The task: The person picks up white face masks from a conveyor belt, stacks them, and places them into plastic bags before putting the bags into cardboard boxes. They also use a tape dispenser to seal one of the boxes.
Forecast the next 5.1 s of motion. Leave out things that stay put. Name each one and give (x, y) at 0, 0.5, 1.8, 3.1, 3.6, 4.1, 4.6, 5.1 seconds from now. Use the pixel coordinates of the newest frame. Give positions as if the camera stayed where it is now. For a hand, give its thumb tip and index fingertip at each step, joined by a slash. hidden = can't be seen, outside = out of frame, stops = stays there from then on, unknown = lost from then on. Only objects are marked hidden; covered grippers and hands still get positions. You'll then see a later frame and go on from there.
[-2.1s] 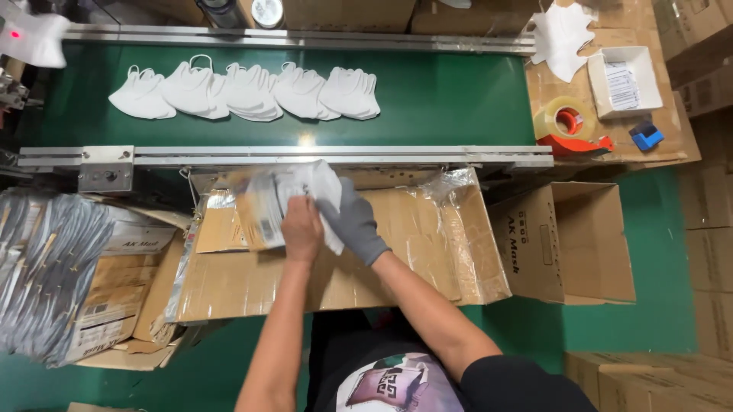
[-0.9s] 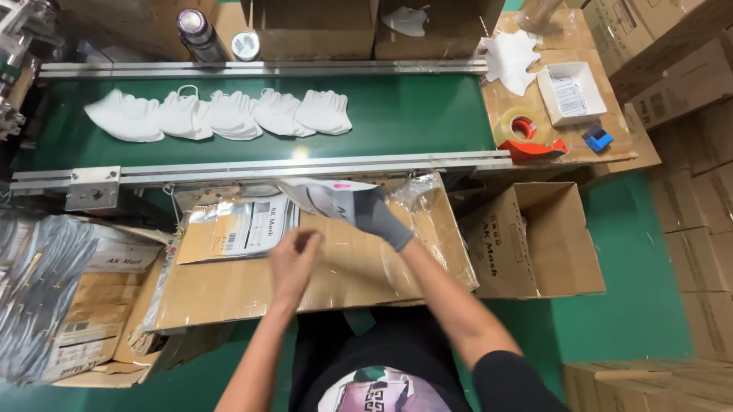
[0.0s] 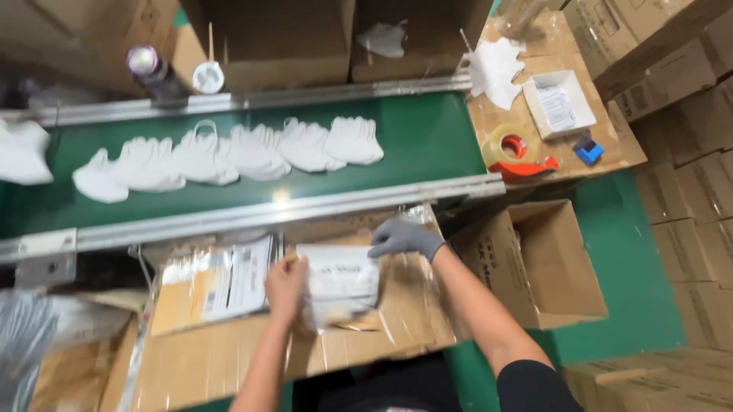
AK Mask plastic bag: (340, 286) (352, 256) stops
stack of white face masks: (353, 141) (363, 124) (361, 137) (226, 185) (254, 176) (273, 176) (291, 177) (347, 147)
single white face mask: hidden hidden hidden (252, 160) (302, 123) hidden hidden hidden
left hand: (296, 255)/(289, 257) (252, 162)/(251, 162) (288, 156)/(278, 151) (231, 196)/(219, 186) (260, 187)/(252, 179) (275, 194)/(260, 174) (292, 198)/(278, 163) (242, 289)/(238, 290)
right hand: (368, 247)/(376, 244) (356, 126)/(361, 120) (363, 137)/(366, 125) (275, 164)/(278, 148) (300, 166)/(301, 150) (284, 189)/(282, 156) (296, 197)/(289, 163) (300, 210)/(304, 188)

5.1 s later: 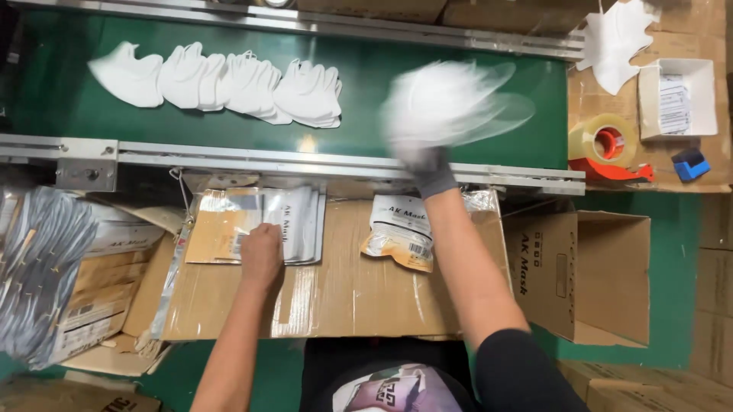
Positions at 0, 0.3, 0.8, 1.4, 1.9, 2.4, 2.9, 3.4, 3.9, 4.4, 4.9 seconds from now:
AK Mask plastic bag: (250, 225) (246, 233) (269, 221) (320, 194) (353, 258) (344, 257) (403, 270) stops
stack of white face masks: (435, 105) (342, 181) (310, 213) (341, 248) hidden hidden hidden hidden hidden hidden hidden
stack of white face masks: (309, 93) (309, 93) (309, 93) (309, 93) (309, 93) (309, 93) (390, 88) (408, 75) (363, 81) (331, 73) (284, 120)
left hand: (284, 234)/(280, 233) (296, 225)/(292, 220) (294, 229)/(292, 223) (327, 238)/(308, 221) (360, 277)/(348, 262) (331, 215)/(327, 217) (321, 158)/(319, 154) (391, 94)/(390, 92) (361, 94)/(357, 90) (314, 91)/(302, 86) (291, 117)/(273, 102)
right hand: (361, 165)/(370, 140) (351, 181)/(356, 159) (324, 215)/(316, 211) (364, 228)/(357, 210) (356, 264)/(355, 244) (367, 270)/(368, 264) (397, 97)/(427, 99) (416, 69)/(418, 64) (380, 73)/(380, 68) (347, 72)/(354, 53) (316, 132)/(318, 86)

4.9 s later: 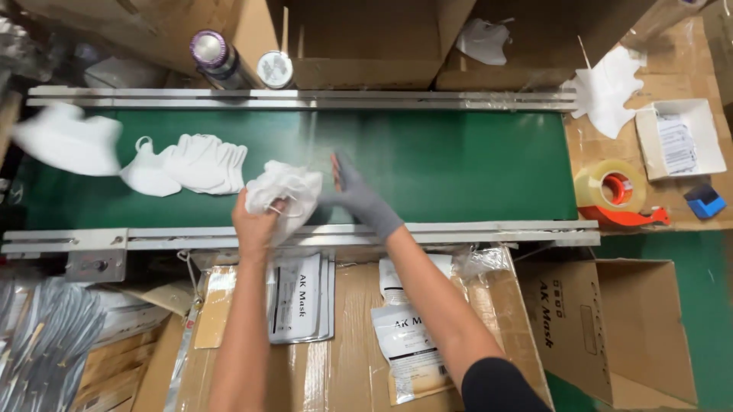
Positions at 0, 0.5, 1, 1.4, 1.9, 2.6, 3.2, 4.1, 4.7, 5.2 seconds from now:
AK Mask plastic bag: (269, 301) (269, 301) (245, 313) (260, 295) (259, 302) (291, 275) (312, 371) (414, 299) (397, 287) (397, 287)
stack of white face masks: (284, 197) (292, 215) (296, 249) (302, 267) (286, 309) hidden hidden hidden hidden hidden
stack of white face masks: (208, 164) (208, 164) (208, 164) (208, 164) (208, 164) (208, 164) (208, 164) (208, 164) (327, 158) (313, 108)
left hand: (289, 199)/(272, 184) (294, 228)/(271, 198) (287, 300)/(288, 298) (298, 278)/(297, 275) (289, 305)/(279, 297) (296, 324)/(309, 304) (281, 333)/(280, 330) (398, 371)/(381, 342) (293, 202)/(291, 200) (333, 158)/(327, 152)
right hand: (314, 210)/(314, 165) (306, 211)/(300, 173) (313, 236)/(320, 212) (323, 250)/(328, 234) (312, 285)/(307, 283) (323, 283)/(316, 260) (334, 354)/(339, 338) (437, 280)/(443, 258) (334, 152)/(362, 148) (334, 131)/(336, 126)

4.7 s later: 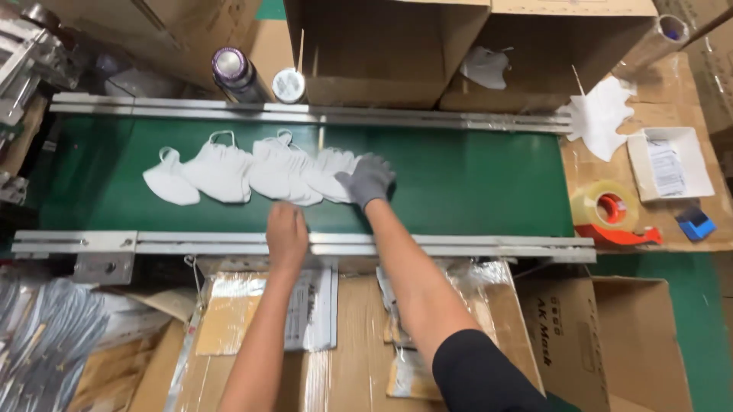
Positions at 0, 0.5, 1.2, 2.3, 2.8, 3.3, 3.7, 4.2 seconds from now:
stack of white face masks: (337, 175) (321, 113) (309, 179) (282, 135) (287, 209) (292, 224) (335, 163) (317, 295)
left hand: (299, 217)/(297, 215) (338, 176)/(332, 170) (292, 199)/(269, 190) (257, 173)/(247, 171) (282, 215)/(271, 200) (301, 243)/(280, 198) (297, 283)/(282, 265) (295, 299)/(295, 298)
right hand: (339, 171)/(366, 168) (340, 150)/(341, 145) (327, 196)/(324, 176) (321, 175)/(322, 156) (312, 220)/(298, 185) (310, 233)/(302, 195) (348, 178)/(344, 154) (342, 260)/(343, 236)

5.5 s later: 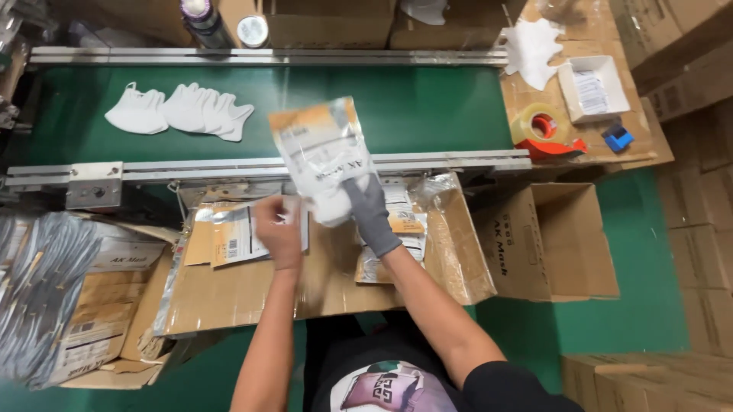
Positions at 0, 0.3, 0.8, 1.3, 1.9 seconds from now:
AK Mask plastic bag: (323, 154) (299, 180) (309, 232) (323, 243) (314, 258)
left hand: (307, 201)/(295, 198) (323, 214)/(337, 211) (287, 209)/(287, 205) (305, 214)/(303, 220) (292, 210)/(291, 215)
right hand: (330, 191)/(339, 177) (324, 201)/(335, 189) (333, 216)/(334, 207) (336, 223)/(349, 225) (349, 274)/(346, 269)

